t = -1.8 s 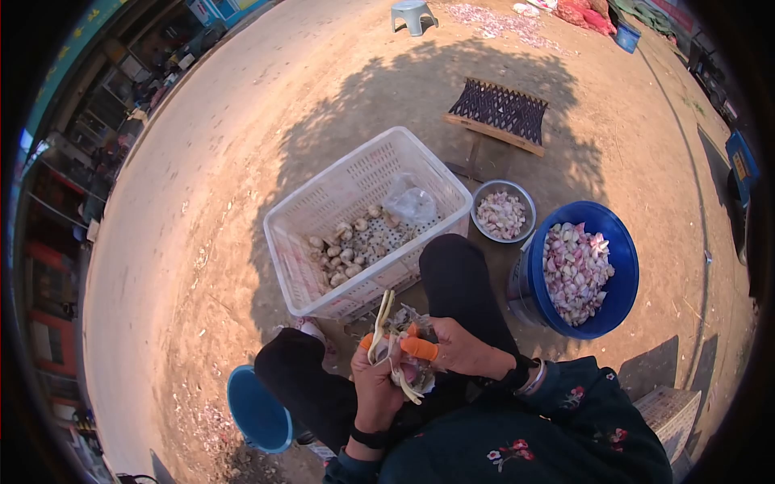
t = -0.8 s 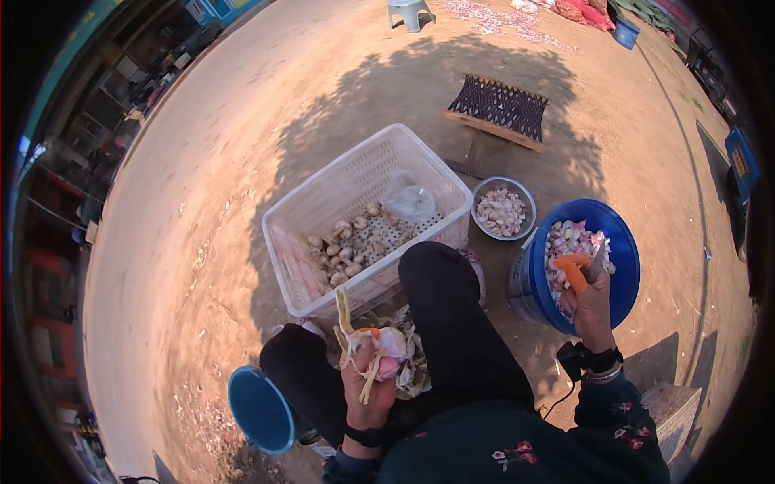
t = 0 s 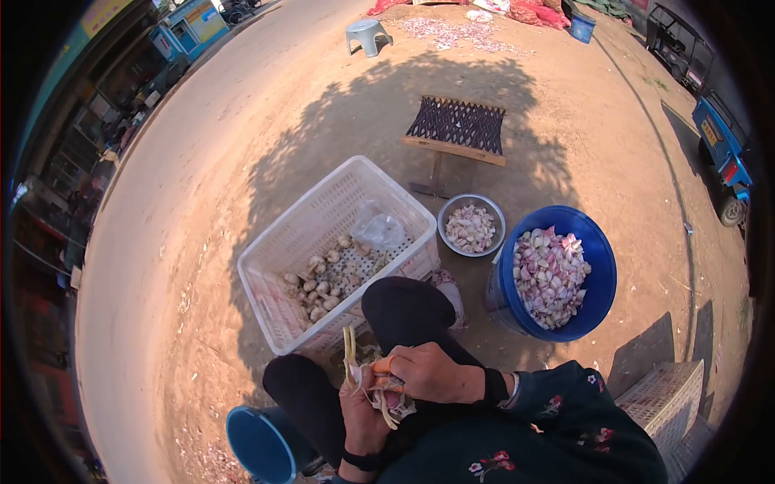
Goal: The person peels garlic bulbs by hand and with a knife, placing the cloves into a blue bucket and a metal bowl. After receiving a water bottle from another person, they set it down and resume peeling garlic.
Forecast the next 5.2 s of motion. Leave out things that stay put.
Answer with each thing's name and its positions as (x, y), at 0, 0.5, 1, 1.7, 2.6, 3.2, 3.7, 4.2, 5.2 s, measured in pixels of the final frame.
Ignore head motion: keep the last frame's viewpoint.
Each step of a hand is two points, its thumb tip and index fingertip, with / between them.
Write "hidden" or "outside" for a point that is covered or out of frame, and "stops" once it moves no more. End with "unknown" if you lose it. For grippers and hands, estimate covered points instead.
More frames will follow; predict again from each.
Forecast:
garlic bulb with pink cloves and split stalk: (378, 385) (380, 375) (349, 366) (344, 375) (358, 390) (358, 386) (369, 373) (368, 375) (374, 374)
small knife: (418, 352) (436, 303) (462, 246) (375, 365) (373, 360) (372, 356) (389, 337) (391, 357) (413, 349)
left hand: (361, 367)/(372, 368) (365, 352)/(371, 359) (342, 365)/(342, 353) (336, 381)/(322, 359) (357, 378)/(342, 354) (345, 378)/(346, 355) (318, 373)/(339, 357) (361, 393)/(338, 376) (335, 390)/(342, 374)
right hand: (387, 384)/(383, 367) (408, 327)/(402, 320) (438, 262)/(436, 255) (362, 392)/(356, 375) (360, 390)/(369, 378) (354, 379)/(344, 383) (371, 349)/(358, 361) (371, 366)/(362, 357) (390, 360)/(369, 355)

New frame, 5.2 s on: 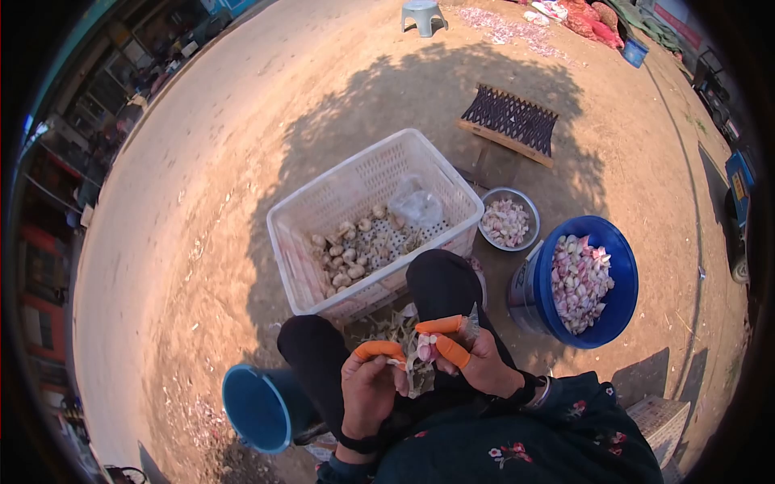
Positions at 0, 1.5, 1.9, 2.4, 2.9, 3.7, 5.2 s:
garlic bulb with pink cloves and split stalk: (426, 348) (440, 343) (462, 339) (516, 311) hidden hidden hidden
small knife: (470, 327) (481, 323) (510, 318) (560, 311) (606, 320) hidden hidden
left hand: (379, 361)/(389, 345) (452, 349)/(435, 346) (473, 344)/(467, 337) (527, 319)/(515, 316) (542, 272)/(546, 287) (477, 284)/(480, 264) unknown
right hand: (447, 335)/(423, 328) (455, 338)/(445, 331) (480, 331)/(465, 321) (532, 312)/(526, 297) (597, 311)/(592, 305) (488, 285)/(492, 281) unknown

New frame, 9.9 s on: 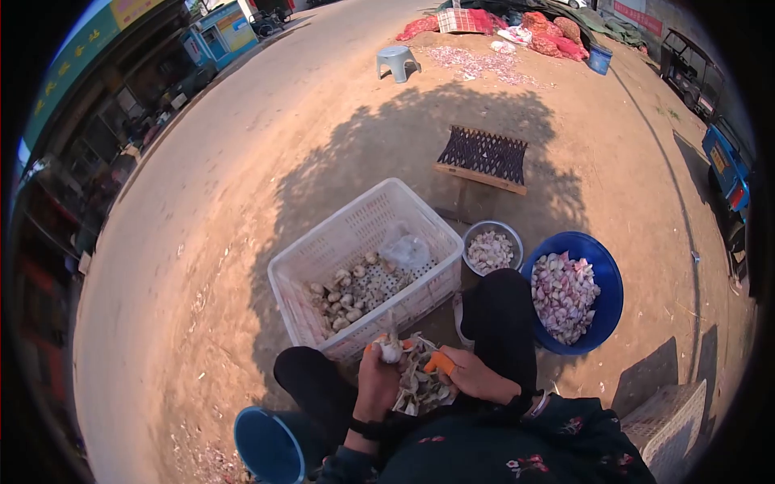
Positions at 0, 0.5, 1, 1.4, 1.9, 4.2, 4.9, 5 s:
small knife: (430, 351) (421, 361) (414, 375) (403, 370) (411, 378) hidden (454, 340) (449, 336)
whole white garlic bulb: (390, 351) (401, 354) (394, 361) (387, 362) (360, 366) hidden (388, 378) (387, 374)
left hand: (375, 344)/(392, 336) (391, 346)/(402, 335) (385, 349)/(392, 355) (381, 354)/(386, 362) (349, 366)/(354, 355) (425, 361)/(431, 351) (359, 361)/(395, 340) (360, 360)/(387, 337)
right hand: (439, 357)/(432, 365) (436, 380)/(422, 380) (408, 357)/(403, 370) (396, 355)/(393, 366) (399, 372)/(396, 378) (436, 376)/(431, 381) (455, 362)/(447, 368) (440, 359)/(436, 364)

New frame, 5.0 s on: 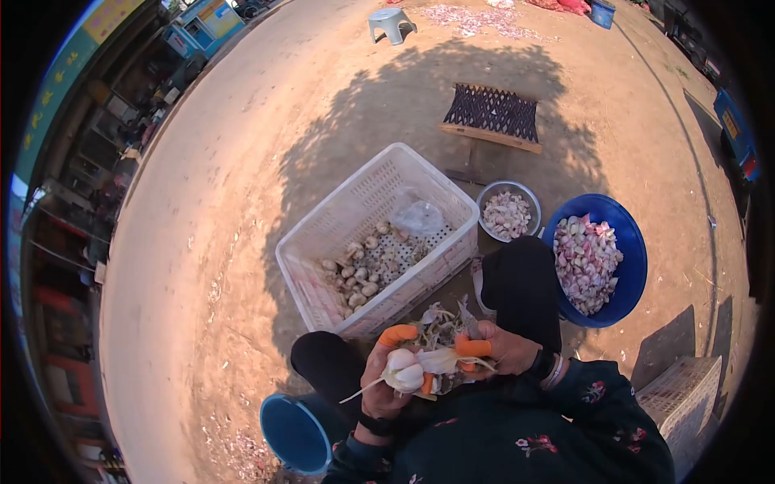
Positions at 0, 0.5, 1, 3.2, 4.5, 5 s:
small knife: (469, 322) (478, 334) (441, 360) hidden hidden hidden
whole white garlic bulb: (403, 370) (412, 354) (417, 366) hidden hidden hidden
left hand: (373, 359)/(402, 328) (391, 349)/(405, 319) (392, 338)/(417, 323) unknown
right hand: (460, 348)/(456, 353) (461, 348)/(458, 326) (427, 379)/(429, 346) unknown

